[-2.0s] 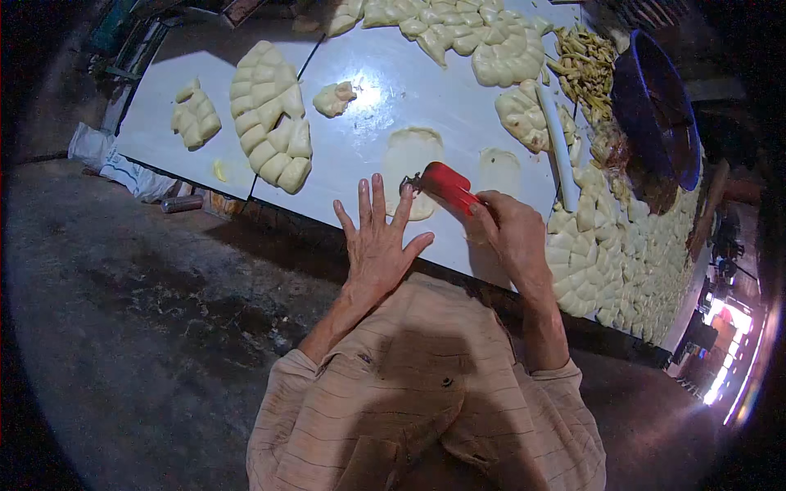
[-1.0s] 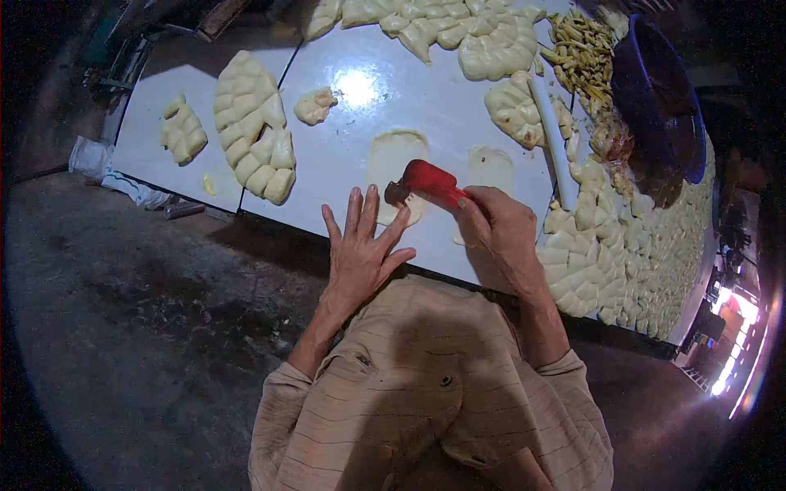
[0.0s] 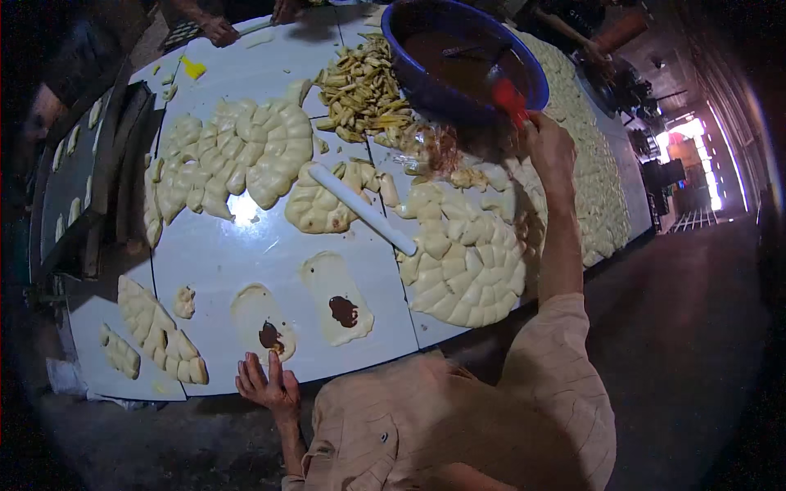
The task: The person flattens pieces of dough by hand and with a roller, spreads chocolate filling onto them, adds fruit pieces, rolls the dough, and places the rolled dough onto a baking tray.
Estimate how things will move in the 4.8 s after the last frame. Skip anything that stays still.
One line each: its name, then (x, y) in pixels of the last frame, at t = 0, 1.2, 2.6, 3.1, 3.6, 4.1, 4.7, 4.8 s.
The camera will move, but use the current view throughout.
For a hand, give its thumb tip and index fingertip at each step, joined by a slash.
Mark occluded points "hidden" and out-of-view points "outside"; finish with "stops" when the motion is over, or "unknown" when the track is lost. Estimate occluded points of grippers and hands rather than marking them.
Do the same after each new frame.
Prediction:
red spatula: (518, 113) (465, 184) stops
left hand: (284, 367)/(270, 349) (291, 374)/(266, 357) (292, 363)/(269, 348) (345, 346)/(339, 332) (328, 313)/(324, 305) (347, 321)/(339, 306) (334, 323)/(322, 307) (326, 313)/(323, 302)
right hand: (525, 119)/(529, 115) (407, 118)/(411, 110) (351, 307)/(350, 304) (378, 326)/(372, 312) (369, 297)/(367, 291) (364, 311)/(357, 295) (364, 305)/(355, 287) (359, 299)/(355, 285)

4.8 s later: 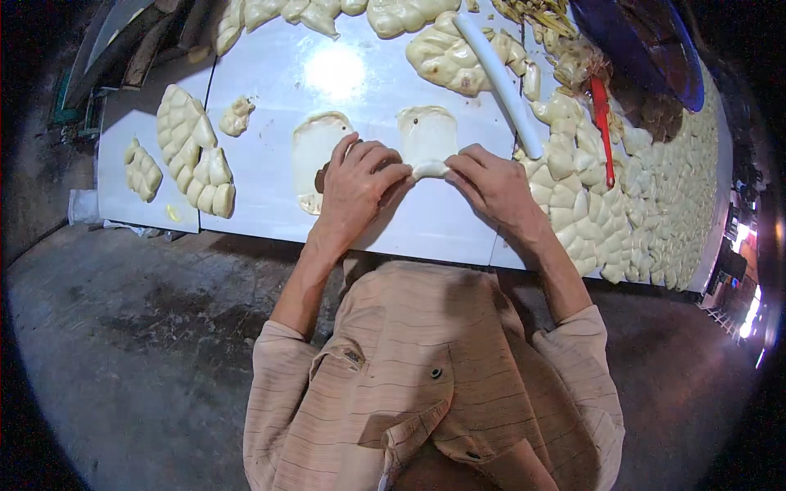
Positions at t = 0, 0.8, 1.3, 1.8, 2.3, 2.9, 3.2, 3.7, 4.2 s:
dough sheet with chocolate filling: (427, 147) (430, 142) (432, 136) (429, 139) (424, 128) (425, 117) (424, 108) (430, 130) (451, 162)
left hand: (405, 178)/(407, 163) (422, 164)/(422, 150) (407, 156)/(410, 127) (427, 172)/(404, 99) (391, 147)/(395, 128) (397, 129)/(401, 114) (398, 118)/(401, 100) (400, 141)/(407, 125) (398, 177)/(395, 139)
right hand: (451, 178)/(453, 161) (447, 164)/(451, 151) (463, 144)/(466, 121) (438, 152)/(452, 103) (454, 143)/(455, 123) (446, 130)/(446, 103) (446, 122)/(441, 91) (455, 138)/(446, 121) (525, 43)/(524, 36)

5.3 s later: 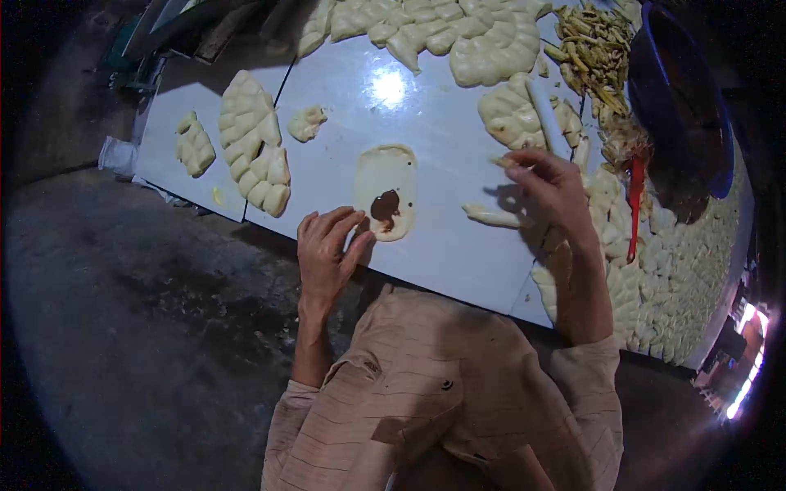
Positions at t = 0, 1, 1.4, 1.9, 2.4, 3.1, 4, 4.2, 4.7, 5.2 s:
dough sheet with chocolate filling: (386, 193) (374, 192) (373, 185) (376, 182) (380, 182) (374, 178) (377, 175) (378, 172) (376, 178) (379, 169)
banana slice: (504, 162) (392, 219) hidden hidden hidden hidden hidden hidden hidden hidden
left hand: (367, 234)/(359, 212) (372, 244)/(373, 233) (357, 197)/(360, 188) (383, 223)/(390, 203) (382, 197)/(383, 186) (370, 187)/(368, 176) (374, 197)/(375, 183) (373, 194)/(373, 179) (397, 205)/(395, 145) (368, 203)/(377, 168)
right hand: (510, 168)/(505, 157) (401, 247)/(410, 234) (420, 211)/(424, 202) (414, 221)/(409, 198) (406, 202)/(416, 198) (406, 201)/(416, 185) (416, 200)/(421, 184) (425, 177)/(435, 175) (395, 192)/(408, 147) (418, 202)/(417, 182)

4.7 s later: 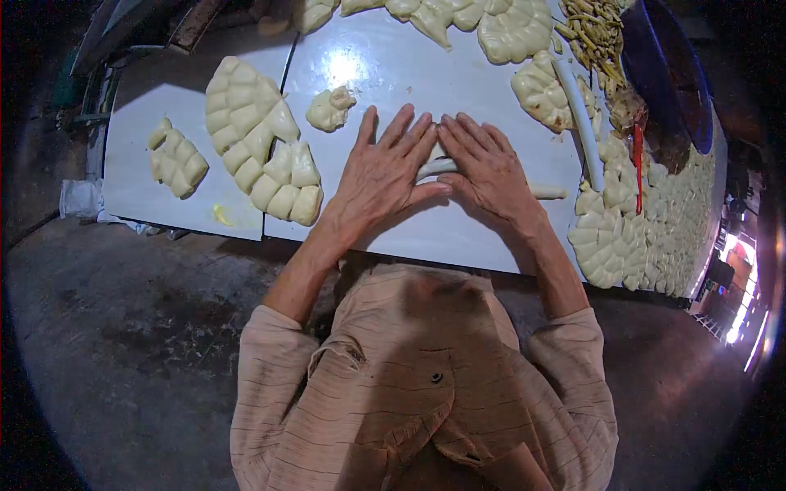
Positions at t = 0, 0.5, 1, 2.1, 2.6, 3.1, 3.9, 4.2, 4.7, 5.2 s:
dough sheet with chocolate filling: (544, 191) (544, 191) (544, 191) (544, 191) (544, 191) (544, 191) (544, 191) (550, 194) (548, 191) (431, 109)
dough sheet with chocolate filling: (436, 162) (438, 153) (439, 146) (434, 129) (435, 123) (489, 121) (543, 175) (537, 183) (537, 183) (436, 97)
left hand: (443, 187)/(433, 124) (411, 189)/(419, 150) (421, 169)/(420, 150) (418, 132)/(415, 116) (416, 135)/(414, 116) (463, 127)/(463, 113) (523, 180)/(522, 170) (514, 199)/(514, 180) (511, 192)/(512, 178) (397, 124)/(395, 93)
right hand: (442, 174)/(447, 126) (465, 181)/(464, 161) (460, 167)/(462, 149) (454, 140)/(451, 116) (457, 128)/(458, 108) (509, 129)/(503, 111) (564, 183)/(556, 167) (552, 199)/(555, 174) (561, 195)/(556, 179) (482, 110)/(472, 84)

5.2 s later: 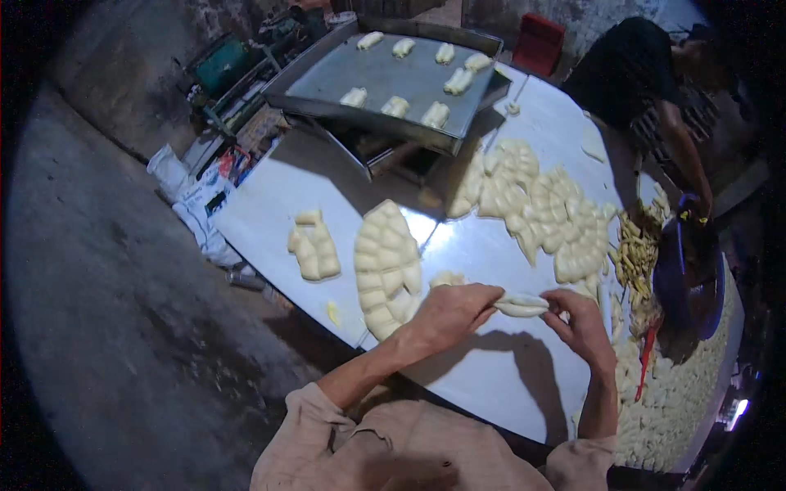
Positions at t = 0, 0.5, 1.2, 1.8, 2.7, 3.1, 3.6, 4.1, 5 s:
dough sheet with chocolate filling: (521, 311) (331, 70) hidden hidden hidden hidden hidden hidden hidden
dough sheet with chocolate filling: (522, 301) (336, 70) hidden hidden hidden hidden hidden hidden hidden
small stained dough lump: (446, 281) (446, 281) (446, 281) (446, 281) (446, 281) (446, 281) (446, 281) (457, 298) (475, 313)
left hand: (495, 311)/(500, 291) (323, 82)/(318, 76) (331, 94)/(326, 92) (241, 168)/(239, 157) (318, 291)/(317, 275) (346, 312)/(343, 295) (379, 298)/(377, 281) (453, 319)/(451, 284) (463, 324)/(468, 302)
right hand: (545, 315)/(545, 296) (362, 66)/(353, 57) (336, 82)/(346, 81) (350, 287)/(348, 260) (428, 382)/(466, 343) (434, 396)/(472, 360) (463, 305)/(487, 285) (465, 306)/(473, 290) (468, 315)/(468, 309)

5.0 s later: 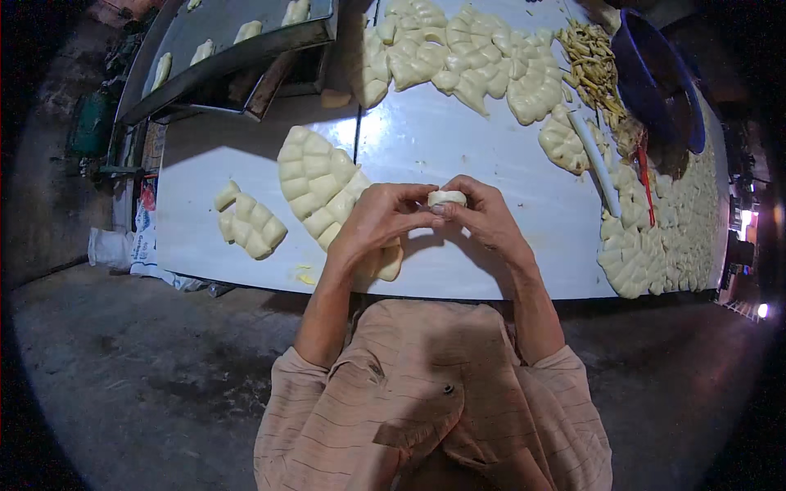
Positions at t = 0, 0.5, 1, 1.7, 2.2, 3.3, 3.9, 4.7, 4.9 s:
small stained dough lump: (446, 200) (469, 212) (473, 228) (471, 208) (468, 204) (481, 228) (471, 220) (473, 222) (464, 222)
left hand: (439, 219)/(432, 191) (454, 211)/(454, 199) (471, 220)/(465, 202) (466, 216)/(458, 197) (453, 202)/(448, 197) (418, 177)/(401, 115) (470, 272)/(467, 220) (476, 255)/(466, 207) (470, 276)/(460, 228)
right hand: (439, 206)/(436, 198) (457, 223)/(454, 178) (462, 239)/(474, 156) (460, 214)/(460, 193) (460, 204)/(456, 195) (485, 225)/(485, 217) (460, 270)/(475, 217) (474, 263)/(481, 224) (563, 199)/(579, 176)

